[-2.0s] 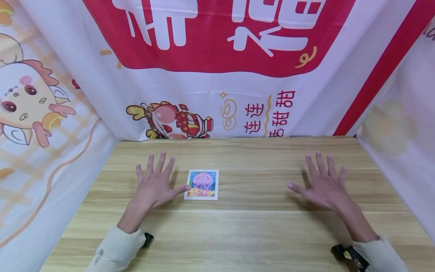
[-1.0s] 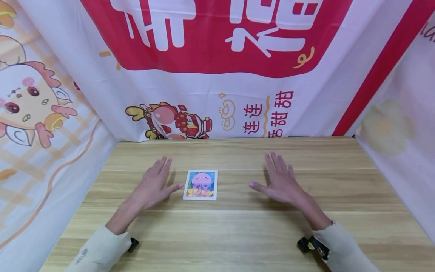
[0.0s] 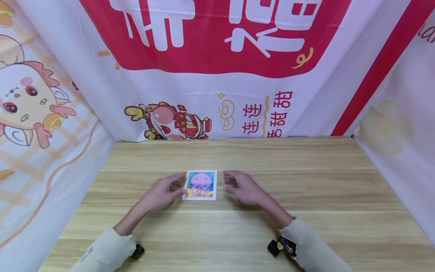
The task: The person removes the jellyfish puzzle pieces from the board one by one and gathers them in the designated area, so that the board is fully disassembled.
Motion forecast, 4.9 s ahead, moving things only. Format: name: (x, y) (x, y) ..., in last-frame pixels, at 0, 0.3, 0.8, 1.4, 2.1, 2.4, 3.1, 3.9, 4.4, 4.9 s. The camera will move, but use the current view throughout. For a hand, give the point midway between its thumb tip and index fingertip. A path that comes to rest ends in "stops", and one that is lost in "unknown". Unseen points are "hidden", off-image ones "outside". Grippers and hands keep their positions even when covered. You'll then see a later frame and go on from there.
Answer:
white jellyfish puzzle board: (200, 185) (204, 186) (215, 185) (230, 184) stops
blue corner puzzle piece with pink patch: (192, 177) (196, 177) (207, 176) (221, 175) stops
pink puzzle piece with jellyfish eyes: (200, 177) (205, 177) (215, 176) (229, 175) stops
blue corner puzzle piece with pink tab: (210, 177) (214, 177) (224, 176) (238, 175) stops
green and purple edge puzzle piece: (191, 185) (195, 186) (206, 185) (220, 183) (224, 183) stops
left hand: (183, 181) (188, 182) (200, 183) (215, 181) (218, 182) (217, 186) stops
right hand: (220, 179) (218, 183) (228, 183) (241, 182) (244, 180) (240, 177) (221, 173) (220, 173) (220, 173) (221, 169)

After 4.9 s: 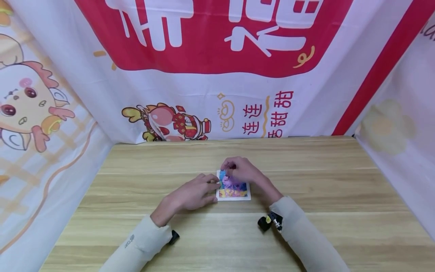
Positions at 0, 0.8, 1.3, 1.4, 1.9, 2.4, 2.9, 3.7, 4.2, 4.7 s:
blue corner puzzle piece with pink patch: (224, 175) (239, 171) (251, 168) (252, 167) (254, 165) (254, 165) (254, 166) hidden hidden hidden
right hand: (221, 171) (236, 166) (248, 163) (249, 163) (252, 161) (251, 161) (250, 161) (238, 165) (229, 175) (228, 176)

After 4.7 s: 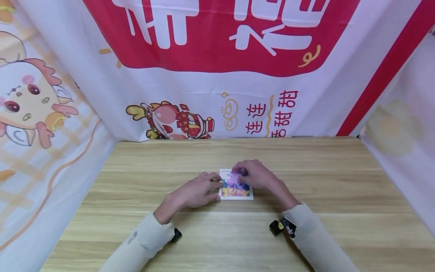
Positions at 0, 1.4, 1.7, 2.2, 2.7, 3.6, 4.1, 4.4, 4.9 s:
pink puzzle piece with jellyfish eyes: (235, 176) (234, 176) (237, 175) (245, 173) (258, 171) (273, 167) (270, 166) stops
right hand: (231, 175) (232, 171) (234, 170) (244, 169) (255, 167) (271, 162) (268, 162) stops

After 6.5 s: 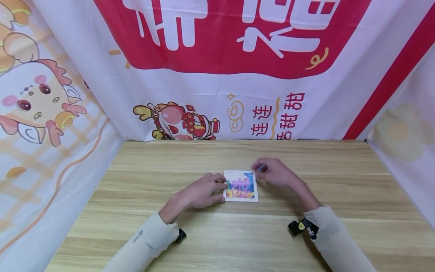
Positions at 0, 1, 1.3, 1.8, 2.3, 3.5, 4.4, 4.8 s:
blue corner puzzle piece with pink tab: (249, 178) (249, 178) (249, 177) (249, 177) (248, 176) (262, 174) (283, 172) (289, 171)
right hand: (251, 172) (244, 178) (244, 178) (244, 178) (244, 174) (258, 170) (279, 167) (285, 165)

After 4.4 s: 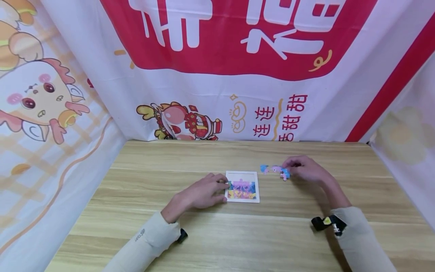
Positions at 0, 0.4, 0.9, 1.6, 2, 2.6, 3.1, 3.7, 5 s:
right hand: (281, 168) (287, 166) (287, 166) (286, 167) (286, 166) (258, 169) (236, 179) (229, 184) (228, 185)

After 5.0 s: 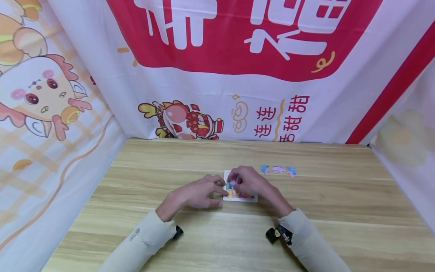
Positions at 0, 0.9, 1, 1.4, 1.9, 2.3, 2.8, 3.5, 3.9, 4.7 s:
green and purple edge puzzle piece: (231, 185) (234, 181) (237, 181) (246, 180) (254, 179) (257, 180) (258, 180) (266, 180) stops
right hand: (228, 184) (232, 176) (234, 176) (243, 176) (250, 176) (253, 177) (254, 177) (261, 177) (264, 176) (255, 175)

